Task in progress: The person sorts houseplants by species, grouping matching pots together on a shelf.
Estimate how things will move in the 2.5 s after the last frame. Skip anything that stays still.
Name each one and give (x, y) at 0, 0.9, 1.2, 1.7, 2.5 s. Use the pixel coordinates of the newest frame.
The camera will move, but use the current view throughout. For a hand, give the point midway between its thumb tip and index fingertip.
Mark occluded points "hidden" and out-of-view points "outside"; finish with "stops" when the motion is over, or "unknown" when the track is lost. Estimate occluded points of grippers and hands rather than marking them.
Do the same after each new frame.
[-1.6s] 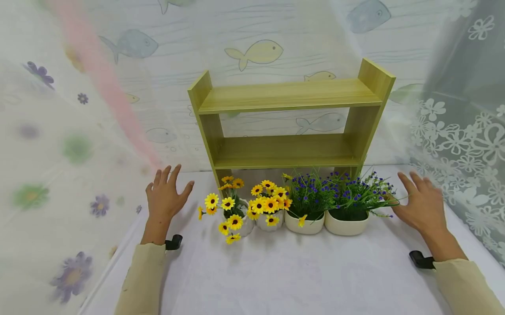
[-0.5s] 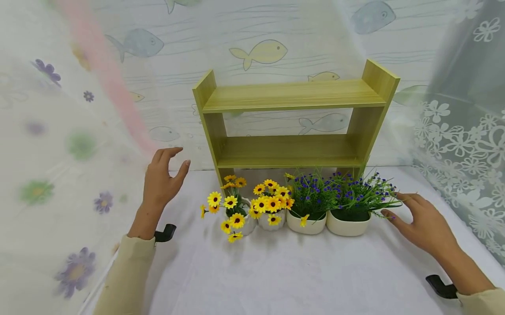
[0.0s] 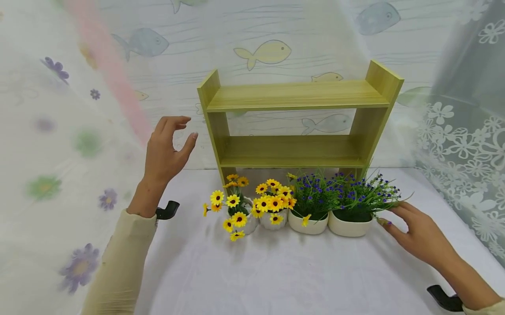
purple flower plant in cream oval pot: (354, 209) (354, 208) (354, 208) (367, 202) (388, 174)
left hand: (191, 128) (211, 114) stops
right hand: (380, 216) (363, 223) (362, 223) (376, 220) (403, 198)

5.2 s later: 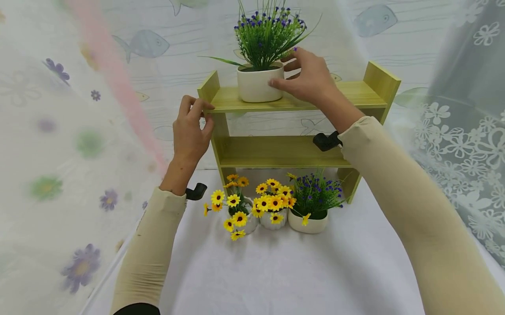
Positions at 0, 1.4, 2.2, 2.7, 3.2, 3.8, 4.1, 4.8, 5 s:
purple flower plant in cream oval pot: (311, 207) (311, 207) (312, 208) (322, 198) (331, 183) (348, 105) (341, 75) (326, 55) (325, 55)
right hand: (275, 70) (348, 204) (322, 223) (332, 213) (347, 200) (369, 132) (362, 103) (341, 76) (340, 74)

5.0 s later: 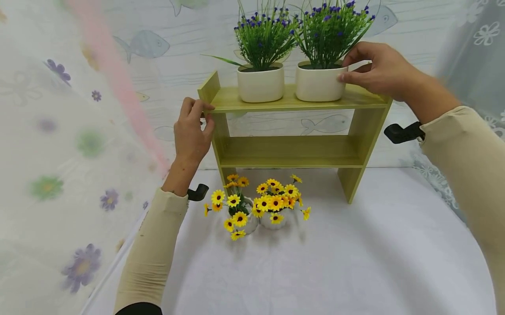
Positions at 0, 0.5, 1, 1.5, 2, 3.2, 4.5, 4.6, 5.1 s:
dense yellow flowers in white ribbed pot: (275, 204) (275, 204) (275, 204) (275, 204) (275, 204) (275, 198) (305, 143) (307, 139) (308, 135)
right hand: (339, 73) (349, 73) (345, 144) (312, 192) (287, 205) (277, 203) (307, 145) (308, 142) (313, 137)

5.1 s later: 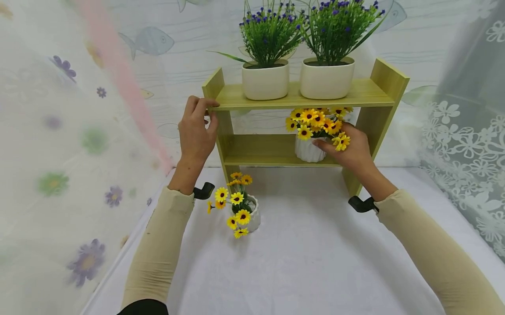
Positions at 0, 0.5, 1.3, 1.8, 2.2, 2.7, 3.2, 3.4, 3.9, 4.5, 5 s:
sparse yellow flowers in white ribbed pot: (242, 209) (242, 209) (242, 209) (242, 208) (242, 207) (244, 208) (250, 196) (253, 184) (260, 155) (261, 139) (263, 136)
right hand: (318, 135) (321, 162) (254, 215) (246, 219) (242, 219) (245, 218) (253, 205) (261, 195) (270, 160) (274, 140) (266, 136)

